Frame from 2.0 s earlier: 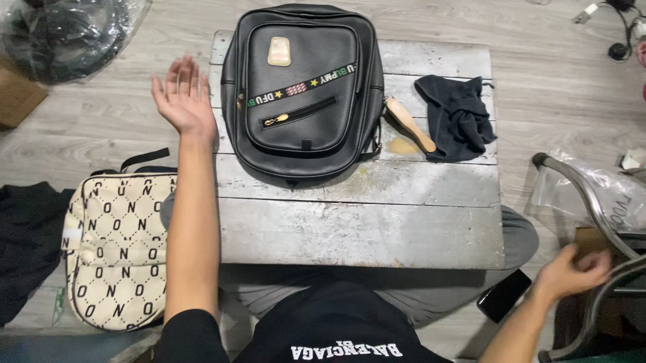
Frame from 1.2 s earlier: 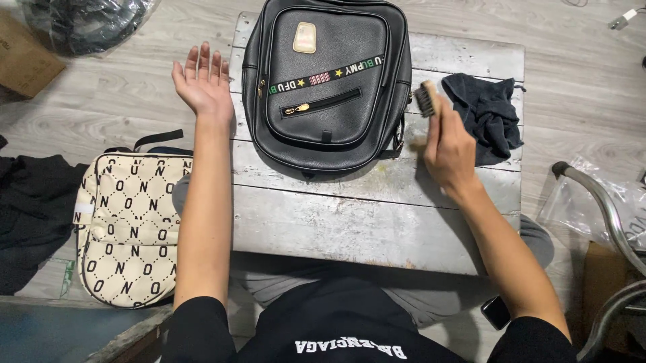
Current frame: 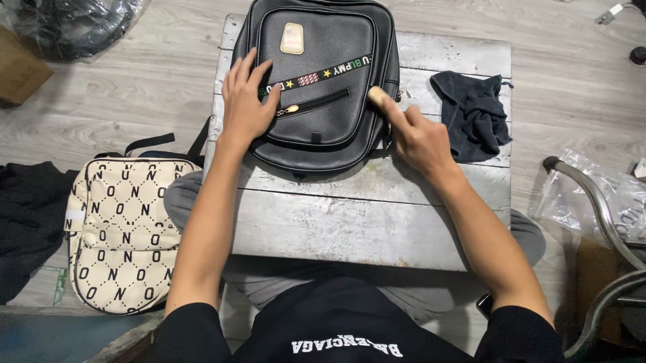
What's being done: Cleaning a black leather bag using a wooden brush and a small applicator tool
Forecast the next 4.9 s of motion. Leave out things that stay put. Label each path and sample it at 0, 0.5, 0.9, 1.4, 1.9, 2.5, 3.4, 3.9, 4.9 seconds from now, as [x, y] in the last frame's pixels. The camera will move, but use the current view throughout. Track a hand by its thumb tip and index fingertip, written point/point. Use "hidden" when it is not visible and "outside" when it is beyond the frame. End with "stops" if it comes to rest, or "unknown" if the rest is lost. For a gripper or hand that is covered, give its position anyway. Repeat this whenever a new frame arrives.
black leather backpack: [315, 85] [345, 92] [347, 100] stops
wooden brush: [390, 109] [380, 124] [367, 141] [403, 111] [381, 134] [374, 131] [392, 127] [390, 127] [400, 119]
left hand: [278, 89]/[269, 62] [324, 122]/[319, 91] [298, 91]/[287, 60] [295, 84]/[290, 57] [296, 85]/[292, 57] [285, 81]/[282, 60] [289, 85]/[289, 63] stops
right hand: [394, 117]/[385, 95] [386, 131]/[368, 115] [380, 152]/[363, 131] [406, 116]/[394, 97] [389, 143]/[369, 128] [386, 141]/[374, 119] [399, 143]/[388, 127] [402, 139]/[383, 125] [410, 129]/[394, 108]

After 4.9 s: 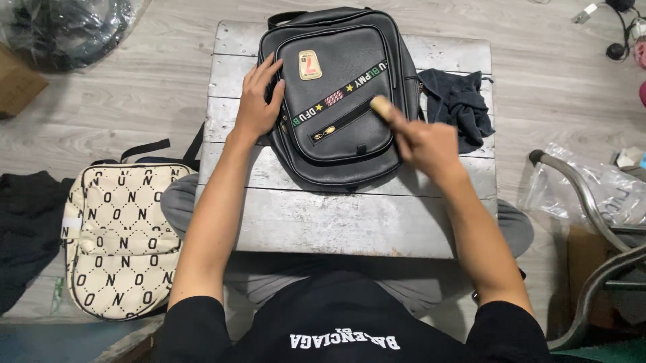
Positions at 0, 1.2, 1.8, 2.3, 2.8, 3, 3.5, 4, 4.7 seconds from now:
black leather backpack: [337, 99] [335, 101] [318, 94] [325, 96] [324, 98] [323, 97] [323, 98] [328, 99] [328, 99]
wooden brush: [393, 117] [387, 119] [367, 133] [354, 143] [384, 116] [360, 133] [358, 127] [298, 126] [279, 87]
left hand: [284, 85]/[281, 62] [319, 44]/[280, 17] [261, 69]/[227, 77] [278, 86]/[258, 58] [283, 95]/[269, 64] [283, 95]/[270, 66] [282, 97]/[268, 67] [256, 87]/[256, 60] [236, 72]/[243, 55]
right hand: [402, 127]/[386, 106] [395, 131]/[390, 110] [377, 151]/[368, 128] [363, 150]/[352, 139] [388, 122]/[384, 103] [370, 137]/[359, 124] [360, 134]/[356, 109] [307, 133]/[294, 111] [281, 95]/[274, 71]

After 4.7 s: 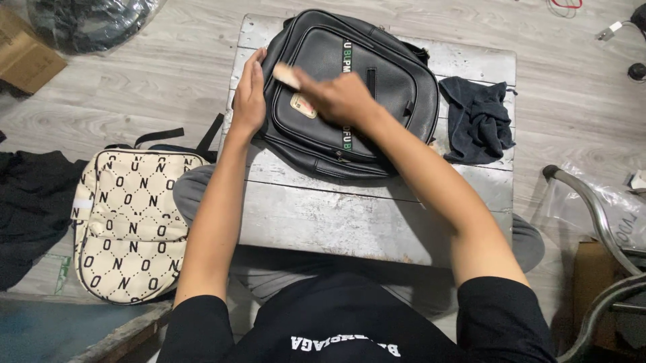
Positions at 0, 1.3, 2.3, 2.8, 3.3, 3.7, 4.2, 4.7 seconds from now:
wooden brush: [298, 84] [333, 64] [335, 86] [327, 132] [400, 102] [396, 134] [394, 123] [388, 113]
left hand: [256, 67]/[264, 50] [258, 69]/[265, 51] [264, 71]/[265, 51] [265, 69]/[264, 50] [279, 78]/[266, 52] [288, 86]/[284, 68] stops
right hand: [299, 92]/[294, 67] [340, 80]/[337, 66] [335, 100]/[332, 68] [339, 145]/[322, 120] [401, 109]/[409, 86] [395, 138]/[391, 112] [391, 128]/[383, 104] [395, 120]/[388, 98]

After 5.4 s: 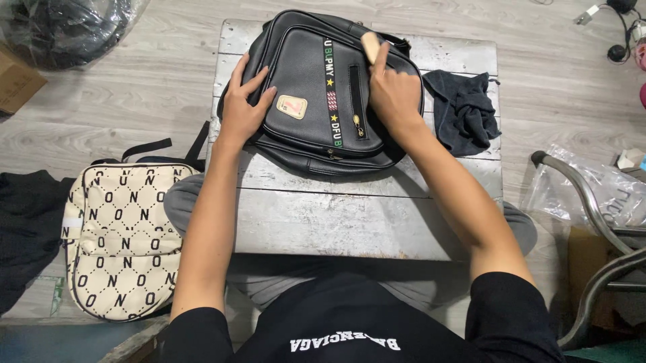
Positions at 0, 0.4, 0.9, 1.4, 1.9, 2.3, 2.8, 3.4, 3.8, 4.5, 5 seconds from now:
wooden brush: [376, 56] [307, 65] [305, 86] [325, 84] [298, 131] [294, 112] [311, 106] [366, 120] [360, 143] [391, 97] [341, 96]
left hand: [274, 91]/[268, 71] [263, 83]/[268, 69] [236, 71]/[246, 50] [236, 70]/[244, 49] [240, 72]/[246, 51] [239, 72]/[245, 51] [250, 72]/[265, 73] [272, 87]/[266, 71] stops
right hand: [371, 66]/[390, 42] [313, 74]/[313, 47] [309, 99]/[304, 80] [326, 91]/[330, 72] [308, 139]/[298, 116] [305, 119]/[303, 115] [309, 116]/[303, 90] [366, 126]/[366, 97] [368, 150]/[362, 130] [396, 105]/[397, 82] [341, 103]/[345, 80]

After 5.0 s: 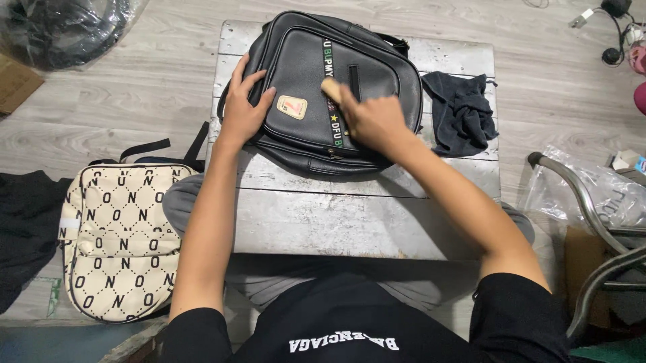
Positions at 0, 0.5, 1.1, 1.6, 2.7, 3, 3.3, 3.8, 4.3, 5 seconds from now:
wooden brush: [341, 99] [308, 73] [280, 90] [331, 83] [371, 138] [373, 140] [367, 129] [389, 76] [366, 40] [280, 96]
left hand: [272, 92]/[266, 76] [266, 87]/[268, 74] [237, 72]/[249, 53] [236, 71]/[258, 61] [269, 86]/[265, 71] [269, 87]/[266, 72] [270, 89]/[266, 73] [270, 91]/[265, 74] [271, 92]/[267, 76] [245, 73]/[247, 54]
right hand: [341, 106]/[345, 82] [312, 81]/[311, 58] [293, 103]/[293, 101] [331, 92]/[337, 70] [377, 146]/[370, 131] [380, 148]/[373, 135] [374, 139]/[369, 118] [387, 84]/[395, 61] [369, 54]/[374, 28] [289, 105]/[279, 80]

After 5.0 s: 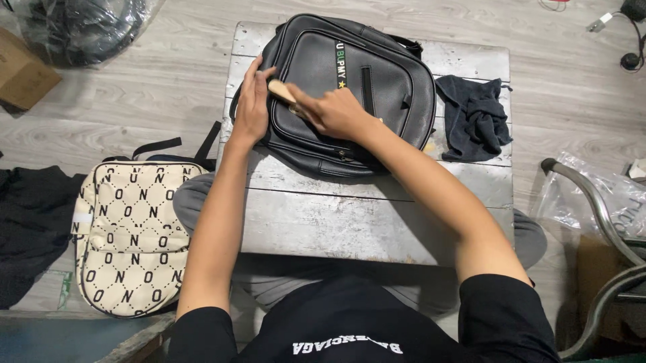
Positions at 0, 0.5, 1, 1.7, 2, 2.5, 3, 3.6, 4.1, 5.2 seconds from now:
wooden brush: [291, 98] [351, 63] [342, 101] [396, 102] [402, 111] [374, 150] [409, 77] [347, 56] [306, 74] [354, 125]
left hand: [257, 75]/[260, 56] [257, 76]/[259, 59] [262, 77]/[277, 74] [265, 79]/[278, 77] [265, 79]/[276, 76] [265, 76]/[277, 73] [281, 93]/[276, 76] [279, 91]/[277, 76] [258, 75]/[256, 56] [254, 77]/[271, 67]
right hand: [299, 107]/[290, 82] [354, 71]/[360, 47] [343, 112]/[326, 86] [395, 108]/[398, 82] [405, 117]/[409, 96] [384, 158]/[375, 138] [413, 84]/[417, 61] [348, 63]/[354, 41] [314, 85]/[307, 60] [353, 130]/[333, 112]

